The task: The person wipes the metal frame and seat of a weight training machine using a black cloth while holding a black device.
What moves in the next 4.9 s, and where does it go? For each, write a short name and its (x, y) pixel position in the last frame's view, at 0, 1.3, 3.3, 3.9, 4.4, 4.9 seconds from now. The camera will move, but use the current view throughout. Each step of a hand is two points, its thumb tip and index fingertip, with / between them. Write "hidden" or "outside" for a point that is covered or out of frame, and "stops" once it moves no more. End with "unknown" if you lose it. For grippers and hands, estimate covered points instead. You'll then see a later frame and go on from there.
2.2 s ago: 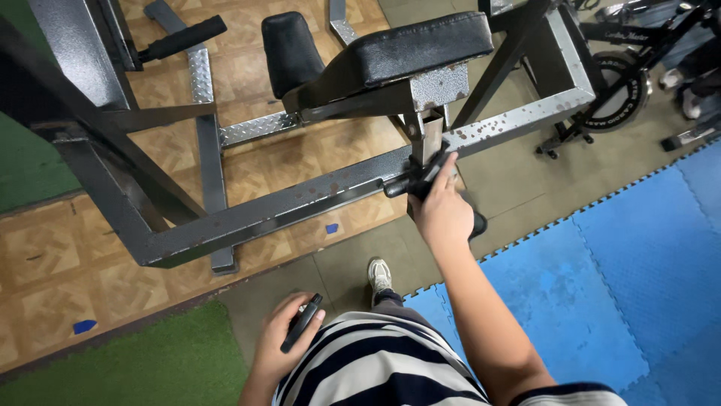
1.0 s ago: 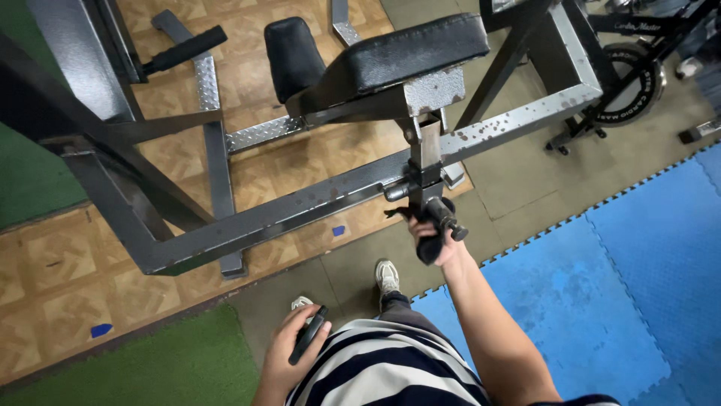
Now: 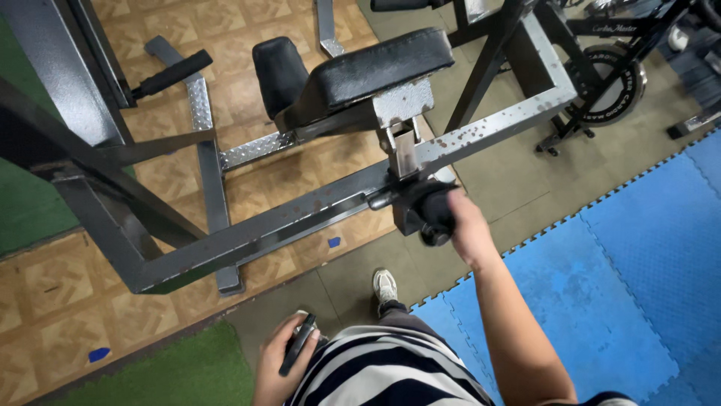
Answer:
black cloth: (431, 206) (440, 160) (294, 268) (283, 283) (365, 188) (226, 242)
slim black handheld device: (297, 344) (385, 301) (213, 348) (230, 352) (204, 355) (198, 355)
left hand: (317, 341)/(311, 325) (399, 296)/(390, 289) (234, 346)/(238, 328) (246, 350)/(246, 340) (223, 347)/(227, 337) (221, 346)/(222, 336)
right hand: (440, 205)/(430, 198) (464, 143)/(451, 152) (271, 267)/(267, 261) (260, 279)/(255, 251) (364, 211)/(369, 195) (222, 264)/(228, 261)

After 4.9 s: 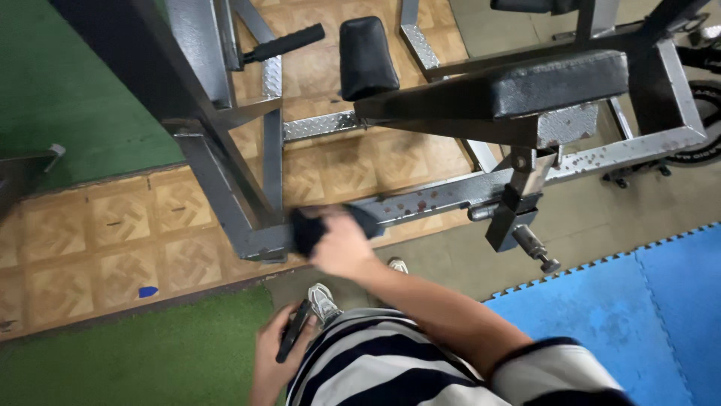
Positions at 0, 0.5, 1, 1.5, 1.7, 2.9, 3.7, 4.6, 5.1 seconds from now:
black cloth: (324, 226) (443, 204) (261, 233) (220, 170) (230, 184) (462, 262) (446, 245) (454, 207) (338, 230)
slim black handheld device: (293, 330) (291, 333) (255, 346) (238, 382) (233, 379) (292, 319) (307, 297) (238, 310) (203, 311)
left hand: (317, 327)/(313, 317) (312, 326)/(310, 319) (274, 342)/(271, 327) (256, 371)/(252, 359) (253, 370)/(248, 357) (313, 319)/(311, 307) (329, 296)/(326, 285) (261, 310)/(263, 297) (224, 313)/(228, 296)
right hand: (319, 247)/(323, 244) (413, 228)/(422, 204) (238, 257)/(239, 236) (207, 159)/(230, 173) (211, 174)/(234, 184) (485, 289)/(470, 277) (442, 253)/(438, 241) (457, 201)/(448, 199) (350, 214)/(344, 220)

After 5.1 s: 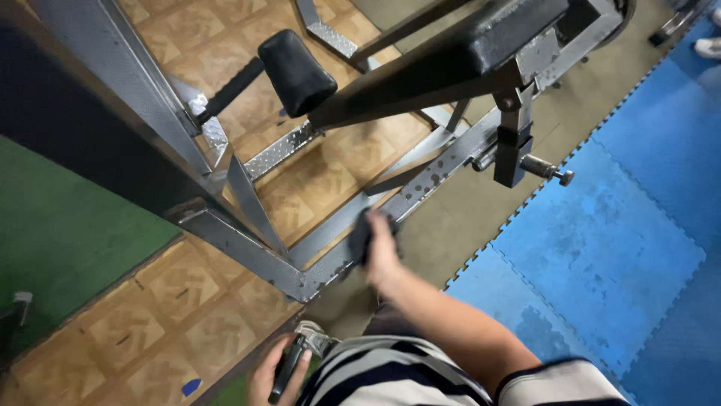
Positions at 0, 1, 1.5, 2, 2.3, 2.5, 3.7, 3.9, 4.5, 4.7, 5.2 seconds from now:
black cloth: (366, 235) (450, 165) (428, 193) (353, 246) (290, 280) (247, 231) (281, 258) (323, 254) (364, 234) (331, 256) (440, 165)
slim black handheld device: (287, 368) (293, 370) (291, 363) (277, 381) outside outside outside outside outside outside (308, 384)
left hand: (308, 359)/(301, 343) (312, 361)/(307, 348) (310, 355)/(306, 342) (295, 369)/(286, 356) (271, 399)/(263, 389) outside/(258, 403) outside outside outside/(273, 399) (295, 394)/(286, 384) (321, 365)/(305, 359)
right hand: (373, 215)/(365, 224) (462, 147)/(450, 151) (429, 186)/(436, 192) (366, 263)/(362, 234) (291, 327)/(272, 296) (244, 281)/(223, 258) (256, 233)/(266, 227) (316, 246)/(330, 233) (324, 236)/(330, 227) (314, 254)/(326, 254) (406, 167)/(433, 171)

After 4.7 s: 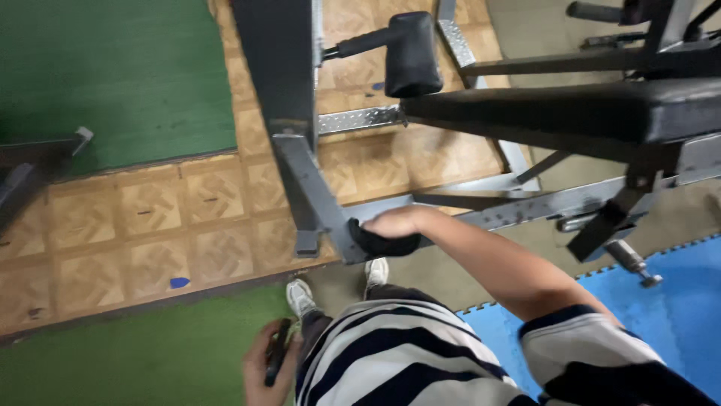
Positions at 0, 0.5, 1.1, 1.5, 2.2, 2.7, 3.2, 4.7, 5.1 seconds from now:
black cloth: (383, 240) (526, 212) (339, 217) (328, 220) (355, 240) (464, 273) (463, 318) (514, 211) (394, 256)
slim black handheld device: (277, 352) (310, 341) (301, 369) (286, 359) (262, 339) (260, 336) (297, 350) (393, 368) (355, 382)
left hand: (299, 343)/(293, 330) (329, 331)/(315, 318) (319, 353)/(308, 341) (305, 349)/(295, 337) (284, 341)/(282, 320) (279, 340)/(279, 320) (320, 354)/(322, 333) (414, 362)/(400, 345) (377, 374)/(365, 358)
right hand: (372, 231)/(377, 237) (493, 197)/(514, 213) (322, 177)/(318, 191) (328, 201)/(336, 184) (359, 243)/(367, 217) (513, 287)/(478, 262) (479, 311)/(454, 276) (531, 212)/(511, 206) (430, 237)/(417, 232)

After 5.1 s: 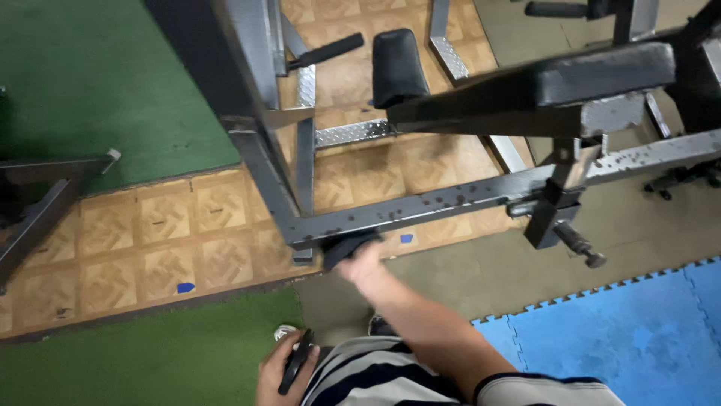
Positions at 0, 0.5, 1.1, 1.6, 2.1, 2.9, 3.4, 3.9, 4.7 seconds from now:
black cloth: (348, 245) (413, 227) (367, 239) (364, 245) (399, 230) (402, 233) (254, 254) (268, 234) (302, 234)
slim black handheld device: (295, 361) (203, 395) (175, 400) (199, 385) (216, 374) (205, 378) (184, 405) outside (161, 392)
left hand: (317, 354)/(309, 340) (224, 389)/(223, 375) (197, 400)/(197, 385) (222, 383)/(218, 370) (237, 374)/(235, 360) (228, 375)/(223, 359) (202, 400)/(199, 386) outside (175, 387)/(180, 378)
right hand: (385, 227)/(370, 221) (421, 211)/(408, 207) (390, 229)/(375, 220) (386, 233)/(373, 226) (419, 218)/(407, 214) (434, 219)/(404, 205) (286, 238)/(272, 235) (299, 251)/(262, 234) (285, 232)/(285, 242)

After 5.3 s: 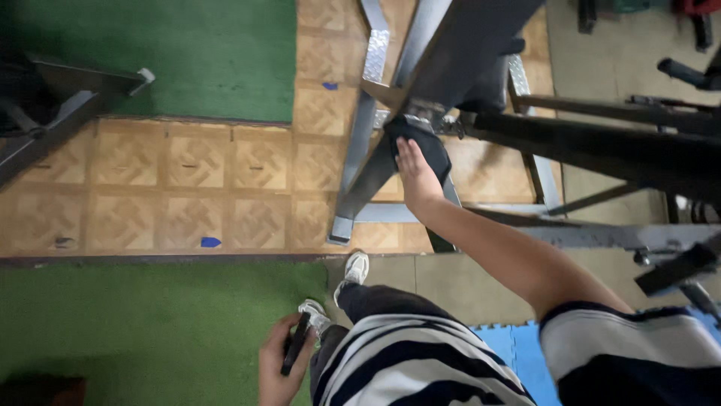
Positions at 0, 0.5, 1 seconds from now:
black cloth: (424, 149) (437, 217) (487, 183)
slim black handheld device: (295, 343) (312, 321) (358, 274)
left hand: (313, 340)/(308, 325) (329, 314)/(323, 305) (381, 272)/(375, 258)
right hand: (402, 197)/(395, 168) (438, 261)/(426, 232) (525, 186)/(491, 167)

